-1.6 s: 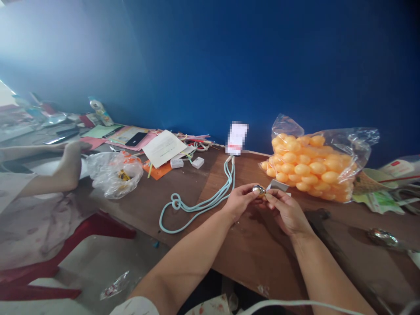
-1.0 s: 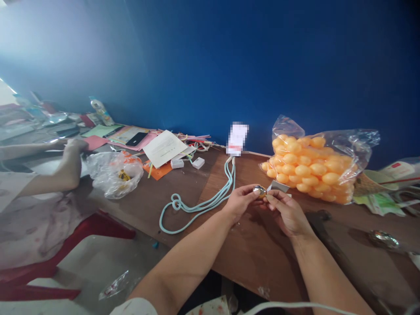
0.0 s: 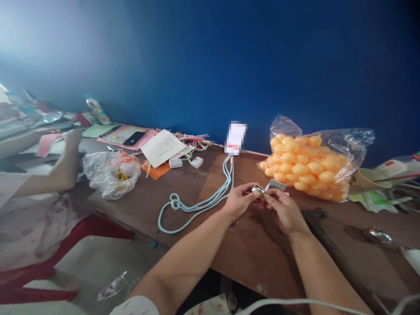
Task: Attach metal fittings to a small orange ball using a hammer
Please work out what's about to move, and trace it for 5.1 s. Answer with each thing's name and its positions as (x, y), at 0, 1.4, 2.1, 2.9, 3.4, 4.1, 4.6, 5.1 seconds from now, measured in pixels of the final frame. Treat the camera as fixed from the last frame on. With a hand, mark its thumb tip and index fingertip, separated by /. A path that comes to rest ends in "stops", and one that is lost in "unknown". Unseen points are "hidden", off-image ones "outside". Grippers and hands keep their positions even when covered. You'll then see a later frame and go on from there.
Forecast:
claw hammer with wooden handle: (328, 242) (328, 242) (328, 242) (326, 239) (325, 238) (303, 218) (290, 216) (290, 216)
left hand: (263, 192)/(263, 187) (261, 191)/(262, 188) (261, 192)/(262, 189) (252, 186)/(256, 186) (248, 184)/(255, 186) (252, 185)/(256, 187) (256, 186)/(257, 187) (258, 188)/(259, 187)
right hand: (265, 194)/(267, 195) (265, 192)/(265, 194) (263, 193)/(265, 194) (287, 186)/(285, 189) (326, 246)/(335, 249) (301, 230)/(290, 229) (287, 228)/(286, 238) (287, 229)/(286, 239)

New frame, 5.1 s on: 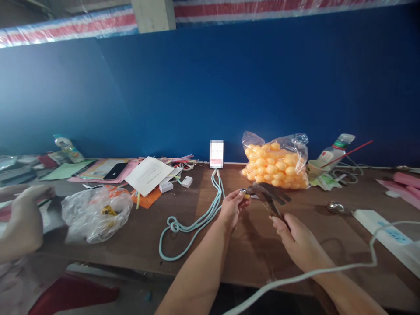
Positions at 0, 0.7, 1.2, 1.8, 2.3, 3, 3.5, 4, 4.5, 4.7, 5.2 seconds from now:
claw hammer with wooden handle: (274, 207) (289, 213) (313, 221) (295, 195) stops
left hand: (245, 192)/(246, 191) (240, 190)/(241, 191) (237, 190)/(238, 191) (238, 190)/(239, 191) (240, 190)/(241, 191) (238, 190)/(240, 190) stops
right hand: (274, 219)/(277, 228) (290, 226)/(297, 235) (314, 226)/(321, 226) (264, 189)/(264, 194) (264, 191)/(264, 192) (260, 191)/(262, 195) (262, 186)/(265, 193) (263, 184)/(263, 188) (260, 189)/(261, 190) (257, 191)/(258, 194) (253, 192)/(254, 196)

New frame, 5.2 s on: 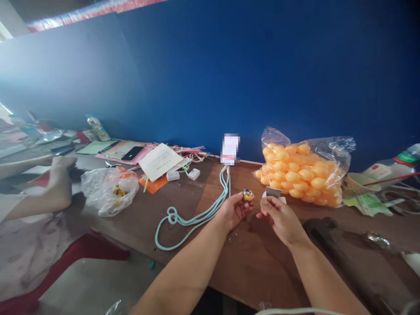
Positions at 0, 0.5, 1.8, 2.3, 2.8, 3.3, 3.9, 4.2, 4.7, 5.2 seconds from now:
left hand: (243, 194)/(249, 195) (242, 193)/(250, 195) (249, 197)/(252, 193) stops

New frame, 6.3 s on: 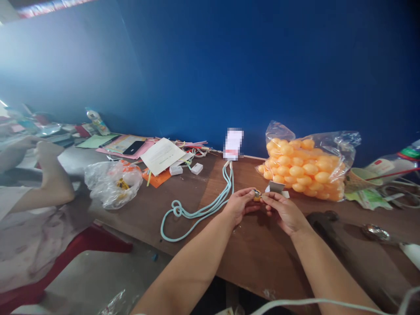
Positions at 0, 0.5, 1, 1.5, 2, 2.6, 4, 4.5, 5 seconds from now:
claw hammer with wooden handle: (333, 240) (333, 240) (333, 240) (333, 240) (333, 240) (333, 240) (337, 244) (316, 233) (293, 221)
right hand: (263, 197)/(263, 196) (263, 197)/(262, 197) (262, 198)/(263, 197) (262, 198)/(264, 198) (262, 198)/(265, 198) (265, 193)/(265, 197) (341, 231)/(343, 230) unknown

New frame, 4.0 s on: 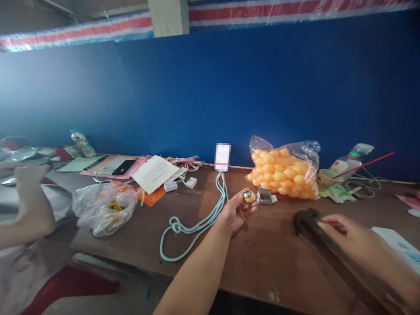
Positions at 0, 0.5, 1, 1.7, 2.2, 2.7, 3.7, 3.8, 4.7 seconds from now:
claw hammer with wooden handle: (320, 236) (302, 228) (282, 219) (277, 220) (278, 219) (278, 220) (280, 221) (277, 221) (313, 229)

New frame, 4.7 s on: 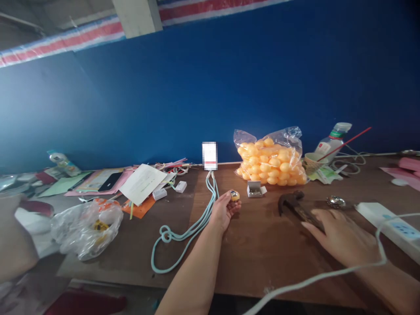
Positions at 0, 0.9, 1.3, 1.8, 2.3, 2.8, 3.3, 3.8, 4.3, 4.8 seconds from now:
claw hammer with wooden handle: (303, 214) (294, 196) stops
right hand: (306, 220)/(311, 217) (258, 189)/(259, 189) (256, 189)/(260, 187) (256, 190)/(260, 191) (258, 190)/(260, 194) (256, 193)/(257, 196) (255, 192)/(257, 196) (256, 184)/(257, 187) (250, 188)/(250, 186) (246, 194)/(245, 191)

